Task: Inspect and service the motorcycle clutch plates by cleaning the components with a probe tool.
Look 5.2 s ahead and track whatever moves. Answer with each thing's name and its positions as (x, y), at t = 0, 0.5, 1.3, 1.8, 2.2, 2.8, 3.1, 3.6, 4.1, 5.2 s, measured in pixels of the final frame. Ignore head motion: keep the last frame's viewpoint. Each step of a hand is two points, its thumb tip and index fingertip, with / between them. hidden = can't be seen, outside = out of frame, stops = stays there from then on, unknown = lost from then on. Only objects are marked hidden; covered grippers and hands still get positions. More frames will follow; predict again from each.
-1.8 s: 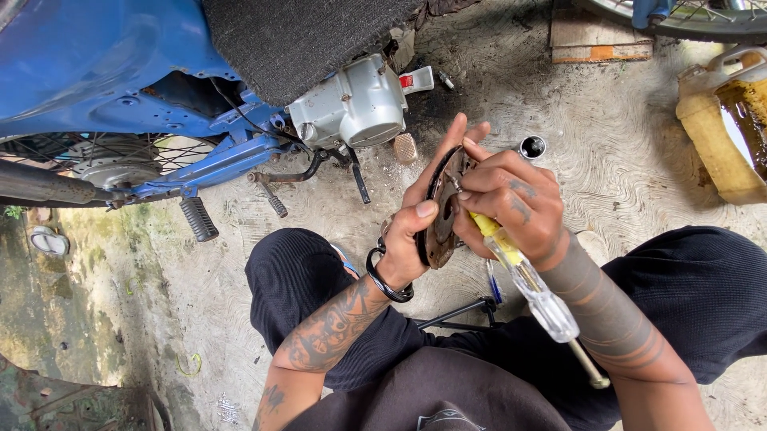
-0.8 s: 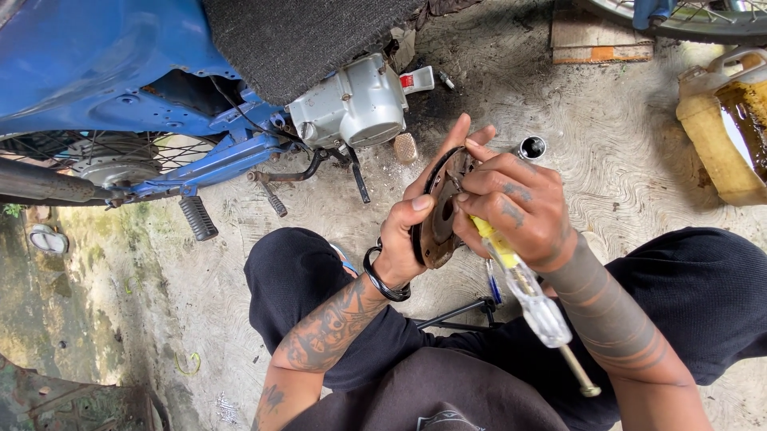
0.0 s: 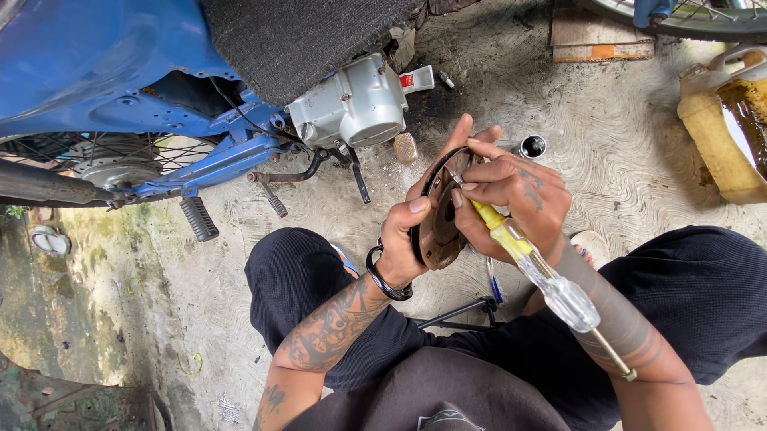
yellow and clear probe screwdriver: (539, 271) (575, 252) (587, 236) (564, 263) (555, 282) (560, 281) (553, 281) stops
left hand: (429, 200)/(471, 123) (428, 193)/(472, 122) (418, 187)/(467, 120) (410, 171)/(467, 129) (406, 193)/(433, 204) (414, 197)/(471, 119) (418, 199)/(470, 121) stops

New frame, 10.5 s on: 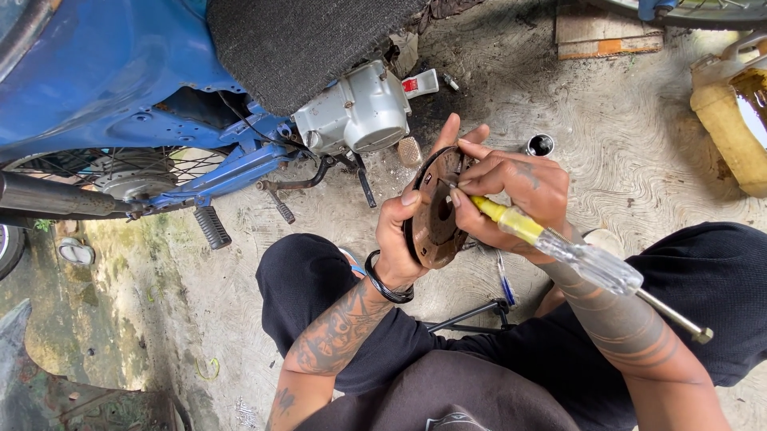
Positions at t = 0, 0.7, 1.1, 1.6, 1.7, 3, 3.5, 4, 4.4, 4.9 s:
round rusty clutch plate: (441, 208) (440, 213) (440, 210) (444, 205) (438, 202) (436, 191) (446, 215) (357, 218) (352, 259) (342, 253)
yellow and clear probe screwdriver: (568, 254) (581, 240) (568, 252) (571, 249) (559, 253) (573, 261) (580, 286) (670, 260) (538, 261) (482, 282)
left hand: (419, 194)/(458, 120) (412, 199)/(461, 121) (424, 201)/(455, 123) (408, 195)/(450, 116) (406, 195)/(447, 112) (386, 158)/(411, 160) (409, 195)/(419, 182) (341, 234)/(338, 221) (325, 249)/(334, 241) (316, 251)/(320, 240)
right hand: (452, 186)/(474, 191) (460, 187)/(479, 187) (453, 194)/(471, 194) (448, 197)/(463, 198) (443, 202)/(458, 203) (484, 198)/(497, 200) (494, 241)/(506, 240) (586, 215)/(599, 223) (506, 245)/(506, 251) (501, 286)/(511, 284)

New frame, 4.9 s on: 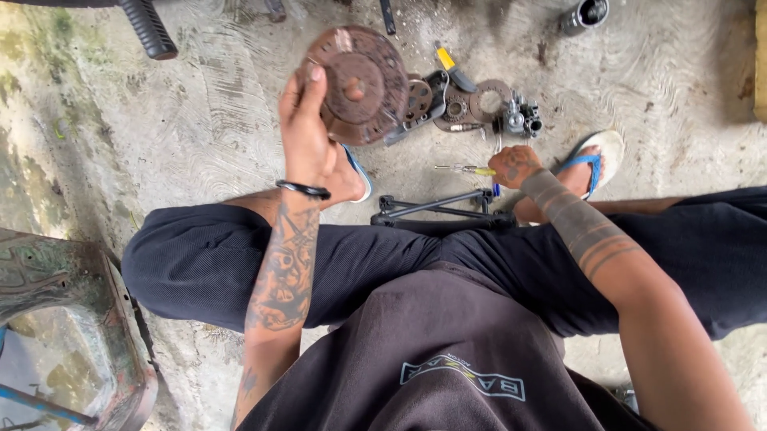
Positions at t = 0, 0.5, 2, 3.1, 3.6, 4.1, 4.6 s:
round rusty clutch plate: (354, 85) (410, 97) (520, 177) (482, 147) stops
yellow and clear probe screwdriver: (475, 170) (509, 103) (634, 226) (554, 198) (564, 202) (561, 202) (557, 200)
left hand: (319, 74)/(324, 62) (369, 90)/(379, 67) (496, 150)/(502, 128) (456, 124)/(465, 92) (467, 126)/(476, 91) stops
right hand: (494, 176)/(505, 175) (490, 113)/(499, 109) (548, 156)/(574, 156) (506, 124)/(507, 133) stops

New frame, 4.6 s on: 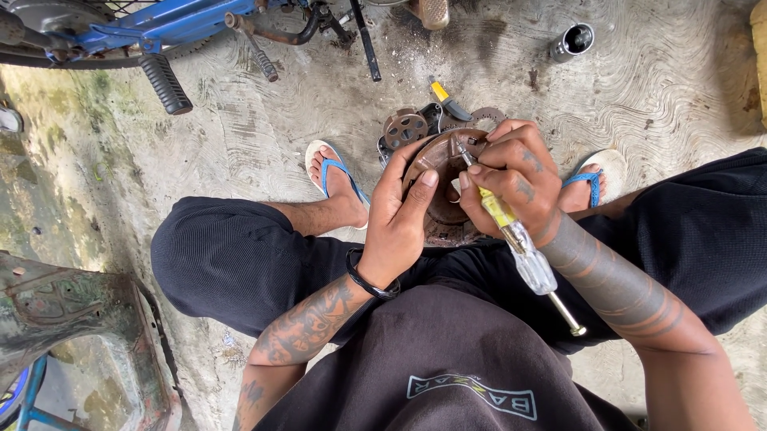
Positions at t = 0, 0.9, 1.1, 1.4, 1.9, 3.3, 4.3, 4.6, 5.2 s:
yellow and clear probe screwdriver: (518, 236) (517, 236) (515, 235) (517, 234) (516, 235) (533, 240) (511, 240) (513, 239) (518, 238)

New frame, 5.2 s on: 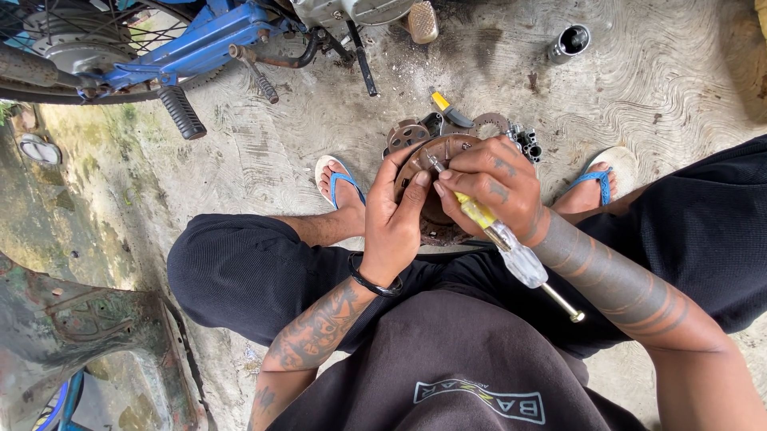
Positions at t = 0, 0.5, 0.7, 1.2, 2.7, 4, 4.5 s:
left hand: (420, 173)/(425, 142) (418, 173)/(424, 141) (417, 173)/(423, 142) (416, 173)/(423, 142) (401, 193)/(411, 137) (409, 168)/(418, 140) (410, 169)/(423, 142)

